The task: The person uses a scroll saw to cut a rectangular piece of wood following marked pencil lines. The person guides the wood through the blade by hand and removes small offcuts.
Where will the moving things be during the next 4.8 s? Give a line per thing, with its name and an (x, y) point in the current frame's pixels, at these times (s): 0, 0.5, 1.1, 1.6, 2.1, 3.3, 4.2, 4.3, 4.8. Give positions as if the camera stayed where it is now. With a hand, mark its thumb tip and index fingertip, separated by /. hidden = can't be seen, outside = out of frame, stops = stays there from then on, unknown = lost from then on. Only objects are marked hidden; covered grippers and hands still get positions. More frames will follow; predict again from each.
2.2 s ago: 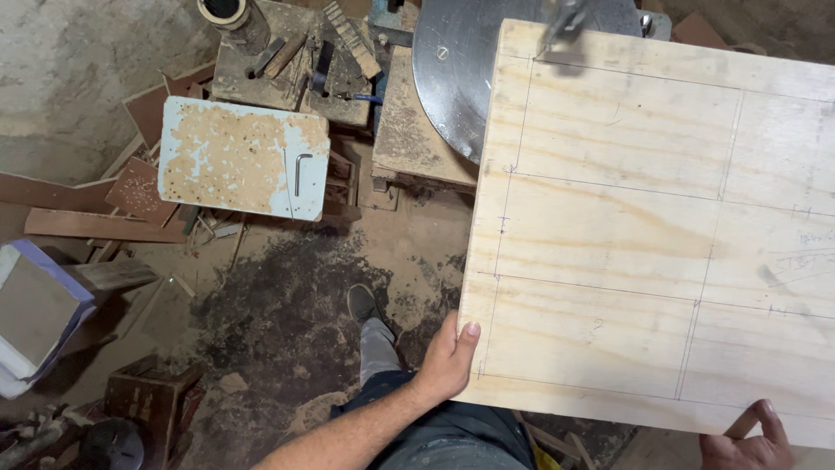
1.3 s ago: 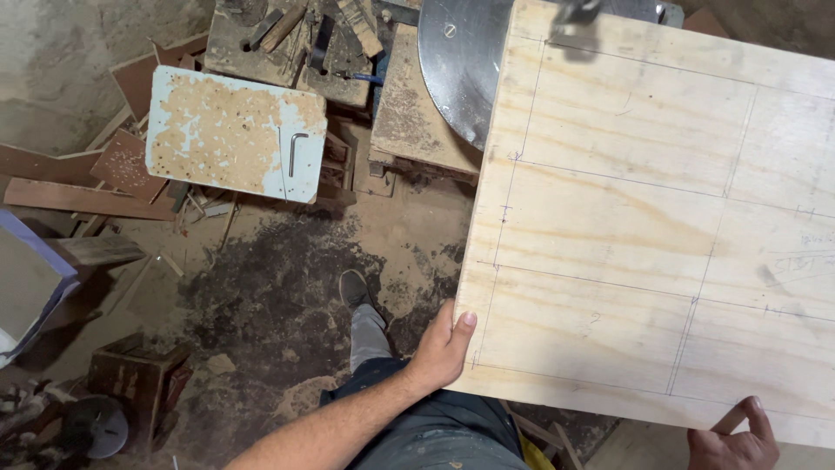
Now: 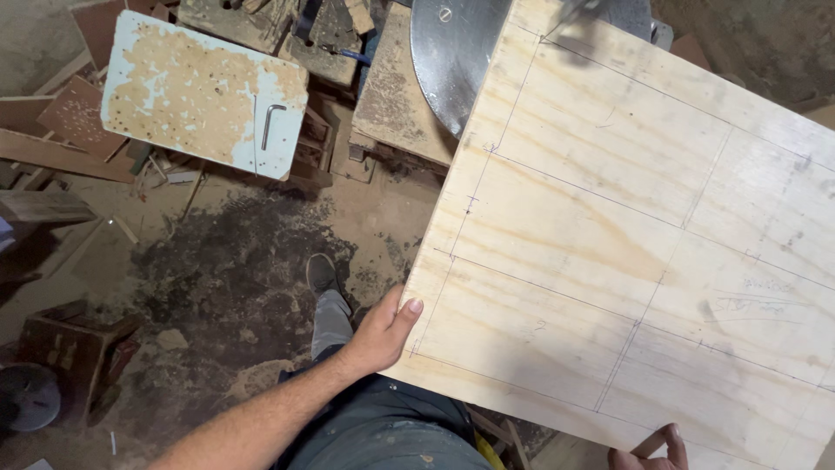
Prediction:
pencil-marked plywood board: (661, 274) (671, 269) (669, 266) (667, 265) (669, 265) (678, 254) stops
left hand: (416, 301)/(420, 297) (429, 307)/(428, 307) (424, 300)/(425, 299) (425, 295)/(426, 291) (426, 294)/(427, 287) (436, 290)/(437, 289) (436, 284)/(437, 284) stops
right hand: (625, 437)/(621, 408) (632, 430)/(630, 399) (634, 427)/(628, 397) (679, 405)/(629, 387) (678, 410)/(639, 387) (639, 423)/(632, 404) (642, 411)/(635, 396) (643, 409)/(636, 395) (639, 419)/(631, 402)

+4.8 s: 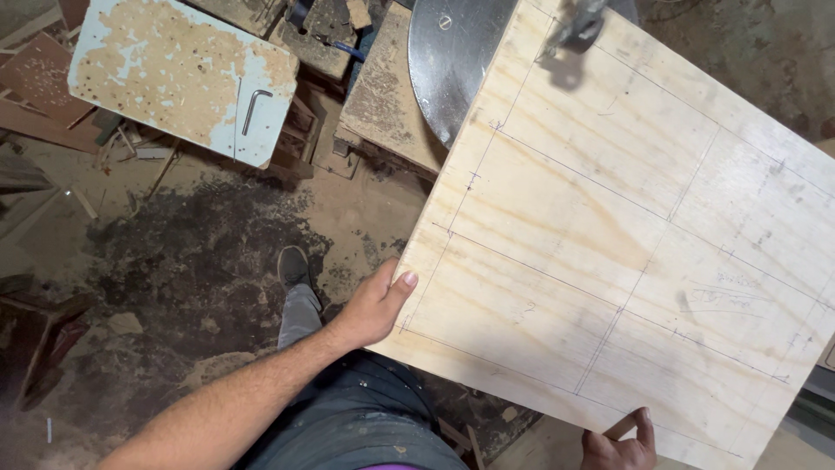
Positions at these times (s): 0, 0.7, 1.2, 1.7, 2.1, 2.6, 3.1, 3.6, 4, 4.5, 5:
pencil-marked plywood board: (647, 265) (646, 262) (650, 260) (652, 260) (651, 258) (651, 251) (650, 246) (652, 240) stops
left hand: (411, 275)/(411, 275) (413, 271)/(410, 273) (416, 269)/(413, 272) (416, 267)/(413, 266) (417, 264)/(413, 264) (415, 261)/(413, 260) (415, 258)/(413, 258) (416, 255)/(415, 253) stops
right hand: (598, 425)/(591, 409) (639, 410)/(624, 392) (645, 403)/(613, 383) (647, 405)/(625, 386) (641, 404)/(624, 387) (636, 401)/(628, 387) (637, 397)/(631, 383) (640, 394)/(633, 379) (643, 389)/(631, 376) (651, 394)/(640, 382) (637, 394)/(644, 377)

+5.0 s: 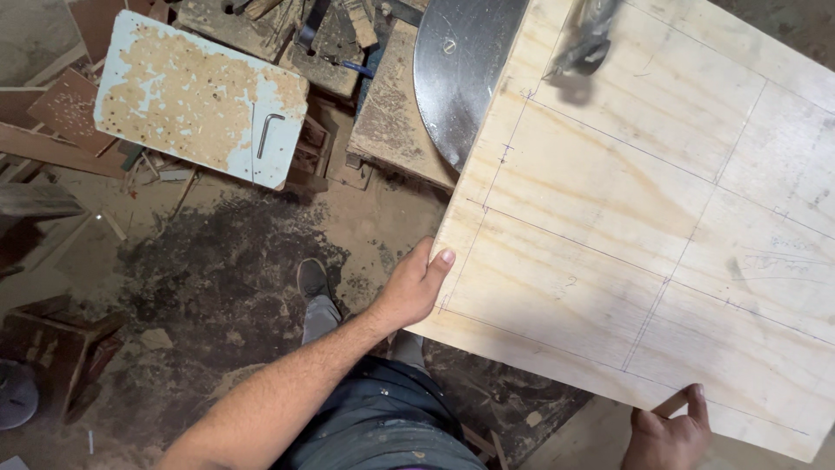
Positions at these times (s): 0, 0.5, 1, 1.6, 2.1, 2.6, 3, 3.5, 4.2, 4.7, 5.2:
pencil-marked plywood board: (693, 231) (694, 229) (697, 226) (703, 219) (727, 162) (745, 106) (745, 100) (750, 103) (734, 155) (708, 225) (704, 246)
left hand: (448, 252)/(444, 254) (451, 249)/(448, 250) (454, 249)/(449, 253) (456, 252)/(454, 253) (482, 266)/(481, 265) (512, 265)/(508, 256) (512, 263)/(509, 260) (513, 261)/(511, 260) (485, 271)/(483, 270) (455, 262)/(451, 263) (454, 260)/(451, 259)
right hand: (679, 392)/(685, 375) (665, 394)/(681, 375) (668, 392)/(678, 376) (702, 383)/(696, 367) (777, 323)/(769, 315) (824, 254)/(813, 249) (818, 256)/(806, 250) (819, 262)/(803, 255) (790, 324)/(773, 317) (696, 393)/(692, 380) (690, 404)/(662, 383)

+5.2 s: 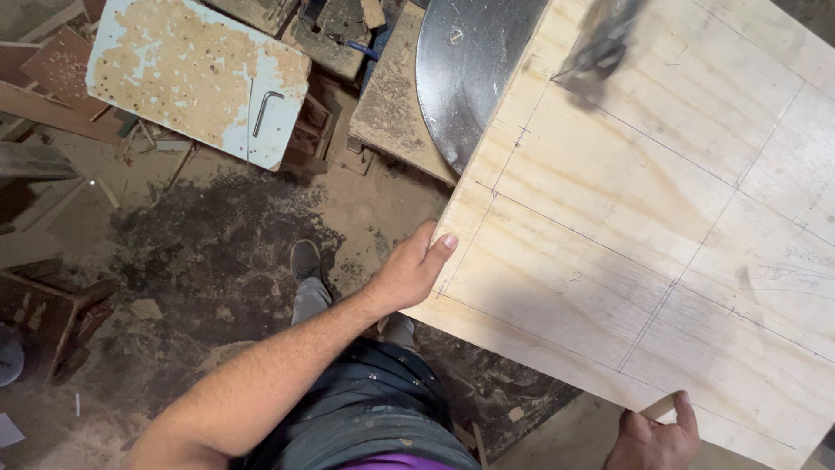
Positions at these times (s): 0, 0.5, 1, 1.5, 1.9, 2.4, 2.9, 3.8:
pencil-marked plywood board: (707, 235) (710, 234) (717, 232) (717, 217) (722, 222) (722, 225) (726, 221) (727, 209)
left hand: (451, 236)/(448, 238) (455, 233)/(450, 232) (462, 228)/(457, 228) (465, 223)/(460, 219) (468, 221)/(464, 216) (469, 219)/(465, 214) (472, 214)/(467, 216) (472, 209)/(467, 204)
right hand: (682, 398)/(654, 377) (677, 395)/(650, 375) (640, 400)/(677, 384) (651, 399)/(695, 375) (649, 394)/(691, 371) (644, 385)/(687, 375) (649, 388)/(693, 372) (696, 372)/(690, 361)

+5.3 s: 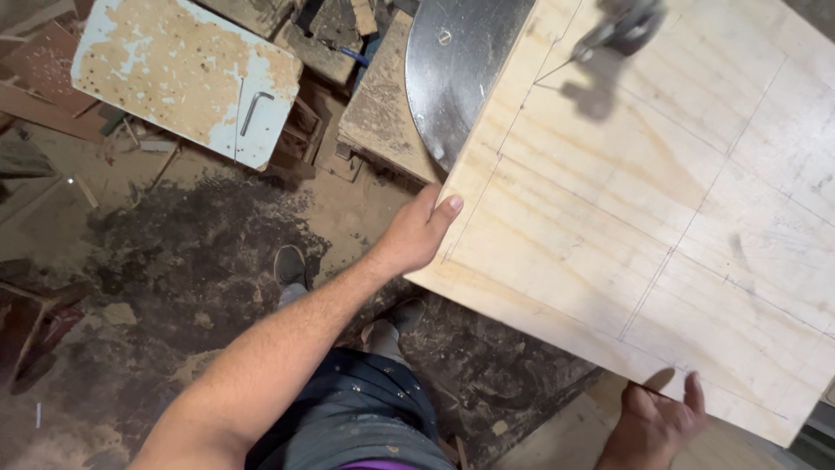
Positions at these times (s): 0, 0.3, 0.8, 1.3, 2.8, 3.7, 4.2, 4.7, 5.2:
pencil-marked plywood board: (701, 204) (676, 221) (665, 223) (678, 203) (670, 208) (599, 252) (505, 250) (455, 151) (380, 132)
left hand: (456, 199)/(451, 196) (434, 216)/(432, 214) (425, 224)/(422, 227) (438, 230)/(436, 234) (419, 227)/(417, 224) (386, 147)/(376, 145) (322, 140)/(270, 54) (262, 330)/(295, 337) (106, 218)/(146, 237)
right hand: (695, 381)/(681, 357) (713, 406)/(704, 385) (777, 420)/(760, 399) (733, 387)/(755, 365) (747, 370)/(721, 358) (591, 436)/(593, 416) (425, 441)/(447, 412) (290, 416)/(289, 405) (457, 362)/(478, 350)

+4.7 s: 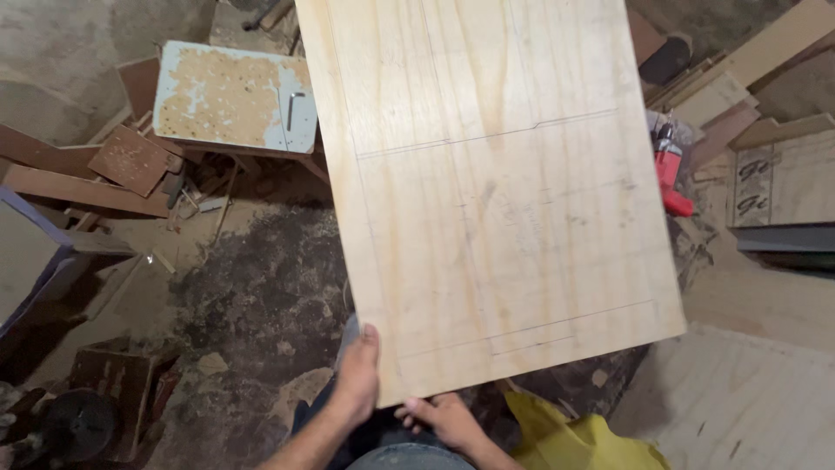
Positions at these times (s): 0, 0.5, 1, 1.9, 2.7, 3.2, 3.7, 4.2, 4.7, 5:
pencil-marked plywood board: (492, 134) (429, 132) (419, 160) (419, 154) (428, 155) (428, 158) (430, 160) (431, 158) (431, 158) (424, 156)
left hand: (367, 326)/(393, 333) (225, 256)/(251, 272) (222, 280)/(240, 299) (227, 283)/(238, 304) (238, 289)/(241, 311) (242, 292)/(247, 319) (246, 294)/(248, 316) (244, 290)/(247, 312) (242, 293)/(246, 317) (228, 286)/(230, 308)
right hand: (407, 404)/(400, 399) (546, 313)/(560, 300) (527, 332)/(523, 327) (534, 319)/(528, 315) (547, 314)/(540, 309) (552, 314)/(546, 310) (553, 313)/(546, 307) (552, 314)/(545, 308) (554, 315)/(548, 308) (544, 319)/(539, 311)

